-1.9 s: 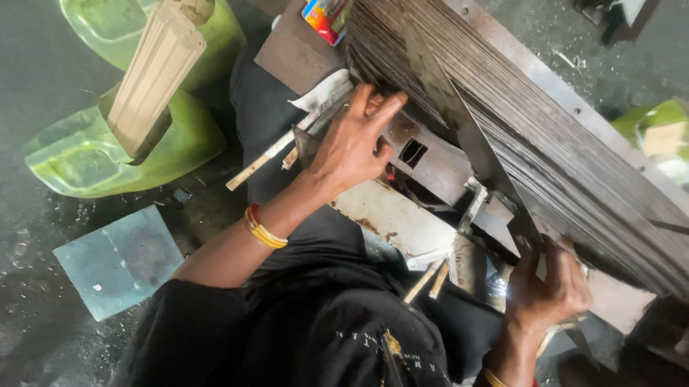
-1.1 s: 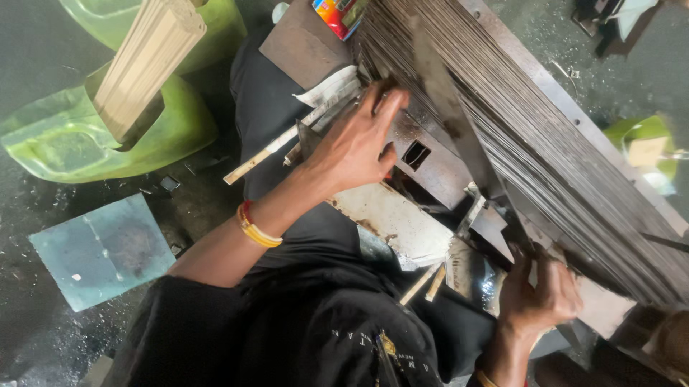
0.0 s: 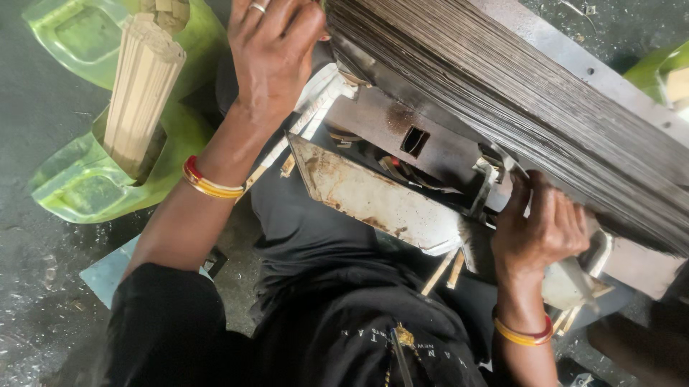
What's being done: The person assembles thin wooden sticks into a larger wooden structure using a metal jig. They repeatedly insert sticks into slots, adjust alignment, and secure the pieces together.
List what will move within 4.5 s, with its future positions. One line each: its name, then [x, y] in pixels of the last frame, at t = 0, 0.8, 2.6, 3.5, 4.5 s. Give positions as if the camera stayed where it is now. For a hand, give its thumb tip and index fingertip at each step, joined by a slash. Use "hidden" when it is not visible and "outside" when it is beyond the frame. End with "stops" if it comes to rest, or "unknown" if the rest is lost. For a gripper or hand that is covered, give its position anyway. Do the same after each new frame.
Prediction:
long thin metal strip: [468, 131] [469, 130] [460, 115] [465, 135] [490, 147]
right hand: [524, 178]/[532, 176] [527, 188]/[538, 181] [559, 195]/[559, 206] [545, 185]/[553, 176] [559, 191]/[577, 199]

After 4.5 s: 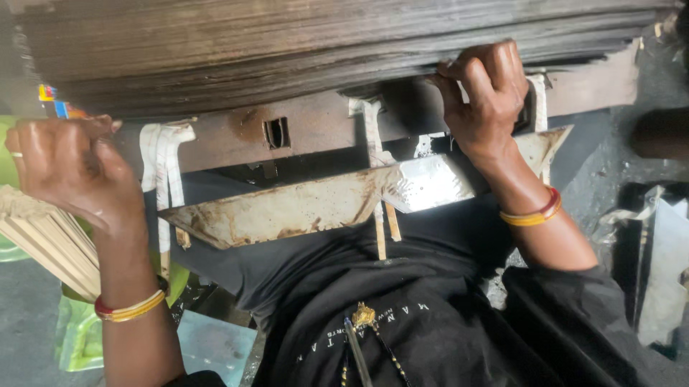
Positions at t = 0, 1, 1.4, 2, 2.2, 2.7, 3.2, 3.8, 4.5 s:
long thin metal strip: [368, 193] [368, 193] [368, 193] [368, 193] [368, 193] [368, 193] [368, 193] [369, 188] [401, 182]
left hand: [109, 143]/[108, 139] [319, 95]/[319, 92] [200, 113]/[195, 120] [211, 121]/[212, 137] [217, 124]/[219, 131] [227, 119]/[221, 131] [368, 219]/[340, 156] [364, 216]/[341, 166] [330, 194]/[323, 187]
right hand: [437, 74]/[452, 72] [432, 80]/[443, 71] [475, 75]/[467, 69] [481, 89]/[484, 100] [475, 90]/[480, 104] [488, 90]/[483, 92] [395, 210]/[402, 151] [394, 213]/[400, 154] [472, 182]/[463, 157]

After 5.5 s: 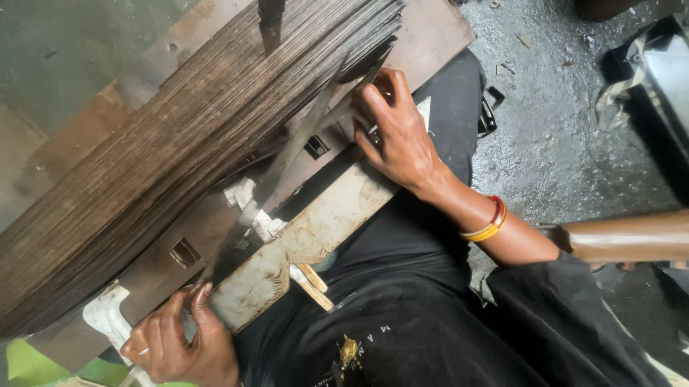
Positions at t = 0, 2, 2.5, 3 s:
long thin metal strip: [278, 174] [306, 118] [302, 156] [284, 127]
left hand: [200, 291]/[191, 297] [218, 197]/[220, 194] [244, 220]/[244, 207] [205, 193]/[203, 185]

